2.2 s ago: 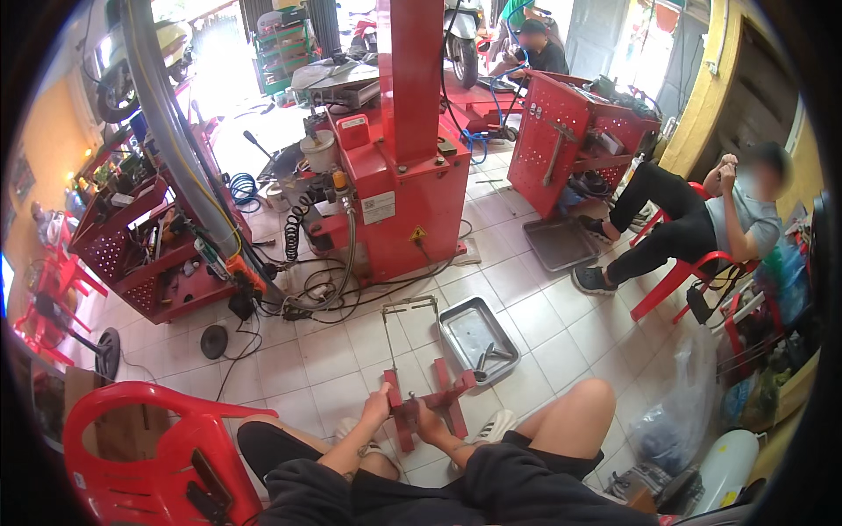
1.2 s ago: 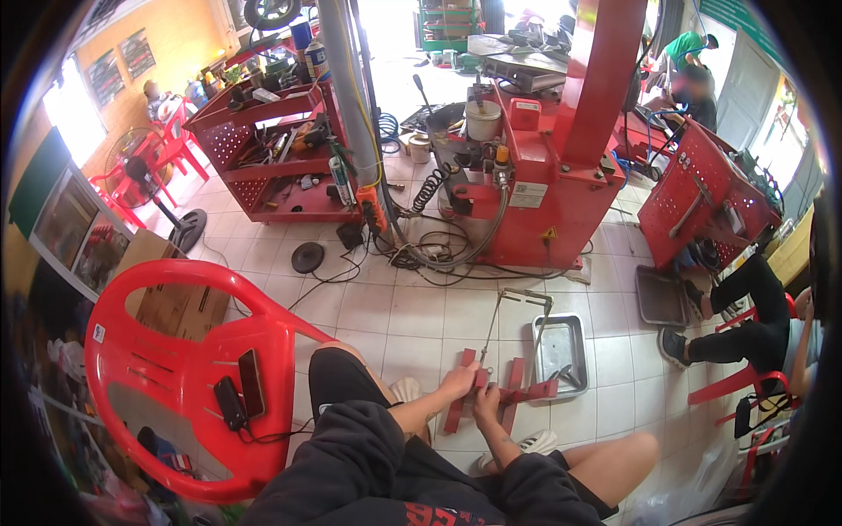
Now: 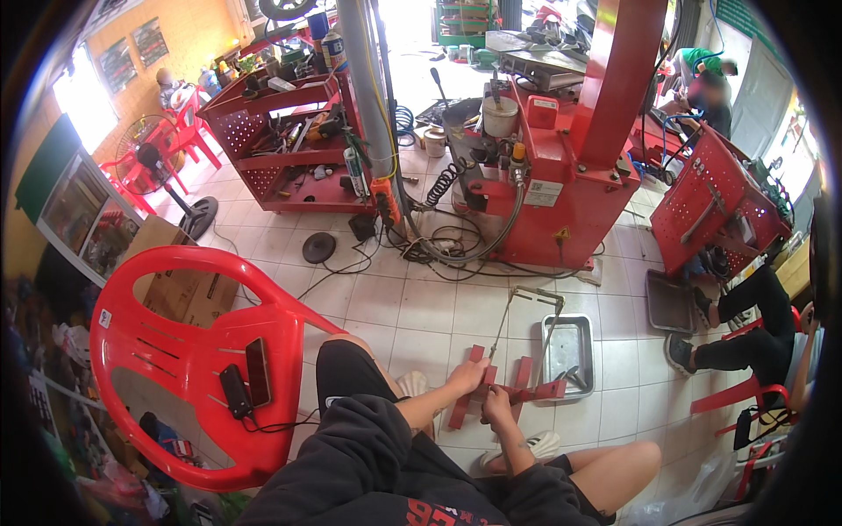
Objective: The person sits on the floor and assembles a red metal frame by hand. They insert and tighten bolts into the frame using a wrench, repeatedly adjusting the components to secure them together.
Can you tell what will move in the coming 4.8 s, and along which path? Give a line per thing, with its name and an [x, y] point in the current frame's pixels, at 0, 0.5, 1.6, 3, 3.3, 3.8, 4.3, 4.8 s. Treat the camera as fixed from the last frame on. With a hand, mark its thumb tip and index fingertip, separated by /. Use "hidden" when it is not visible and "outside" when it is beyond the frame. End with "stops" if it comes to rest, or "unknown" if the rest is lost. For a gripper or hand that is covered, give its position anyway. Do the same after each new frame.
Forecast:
small silver wrench: [488, 388] hidden [505, 385] [481, 390] stops

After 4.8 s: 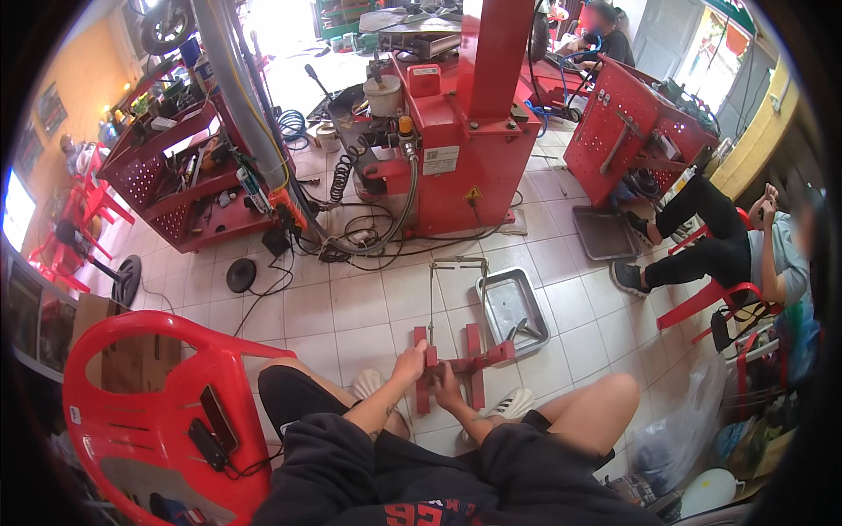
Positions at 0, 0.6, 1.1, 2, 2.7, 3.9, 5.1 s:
small silver wrench: [439, 371] [443, 367] [445, 367] [452, 361] [445, 354] [436, 369] [439, 367]

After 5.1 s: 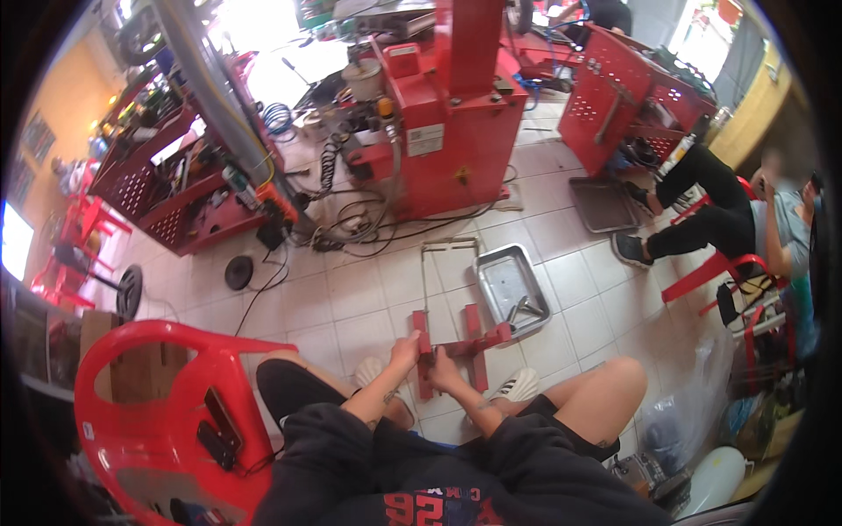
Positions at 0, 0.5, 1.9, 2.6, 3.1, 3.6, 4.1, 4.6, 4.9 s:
right hand: [431, 367]/[436, 355] [427, 372]/[440, 343] [438, 359]/[437, 358] [433, 358]/[433, 360] [428, 364]/[434, 354] [438, 365]/[446, 338] [437, 351]/[433, 355] stops

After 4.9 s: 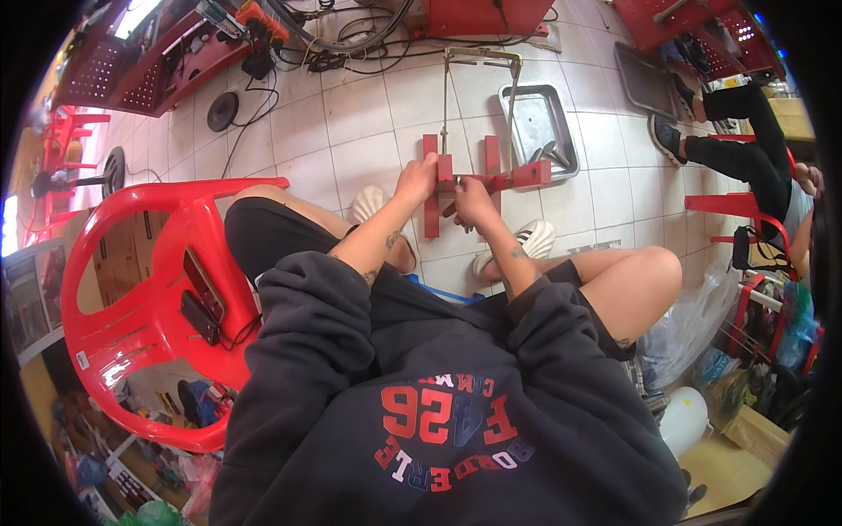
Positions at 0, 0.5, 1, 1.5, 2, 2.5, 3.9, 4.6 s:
right hand: [457, 186]/[451, 188] [446, 206]/[448, 186] [444, 199]/[454, 175] [453, 171]/[449, 185] [454, 175]/[455, 177] [457, 180]/[455, 171] [439, 205]/[455, 180] [455, 176]/[452, 181]

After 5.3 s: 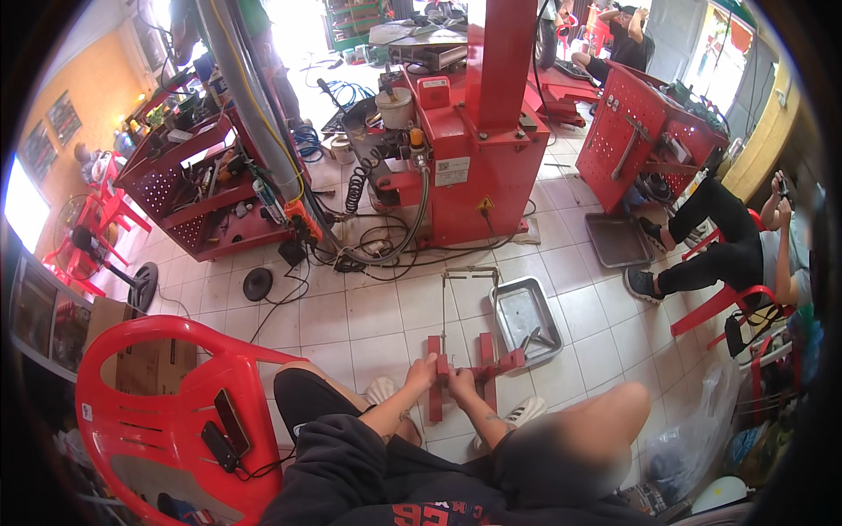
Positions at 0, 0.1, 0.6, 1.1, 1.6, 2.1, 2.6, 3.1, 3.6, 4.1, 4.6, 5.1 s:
right hand: [448, 366]/[448, 378] [448, 366]/[447, 377] [453, 376]/[454, 375] [444, 379]/[454, 380] [439, 386]/[447, 380] [438, 396]/[456, 370] [454, 385]/[456, 368] [453, 388]/[450, 374] [442, 402]/[457, 370] [454, 391]/[461, 370] [454, 386]/[452, 375] [447, 386]/[444, 383]

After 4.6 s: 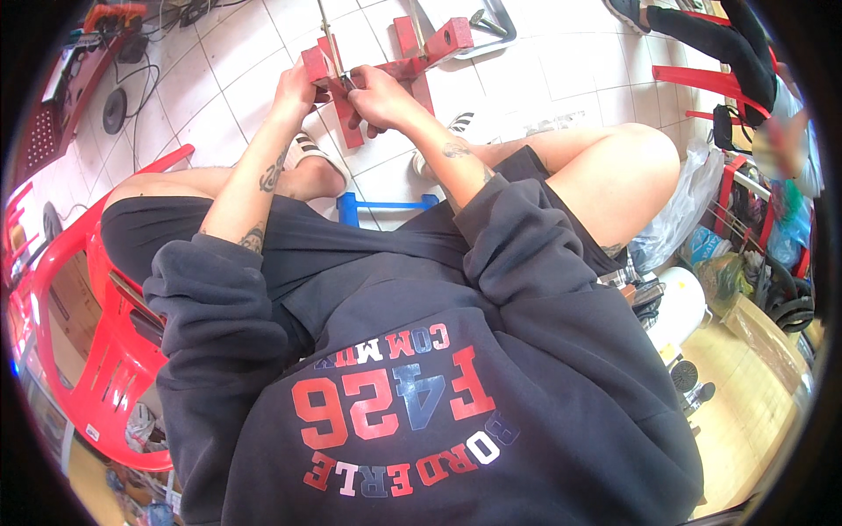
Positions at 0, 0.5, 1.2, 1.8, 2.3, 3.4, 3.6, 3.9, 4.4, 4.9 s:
small silver wrench: [347, 83] [346, 83] [346, 82] [346, 81] [345, 79] [354, 74] [356, 68] [351, 75] [352, 51] [350, 48]
right hand: [359, 96]/[355, 80] [346, 99]/[341, 95] [358, 116]/[355, 69] [346, 93]/[348, 74] [341, 92]/[345, 71] [355, 64]/[355, 71] [355, 57]/[358, 64] [347, 66]/[349, 75] stops

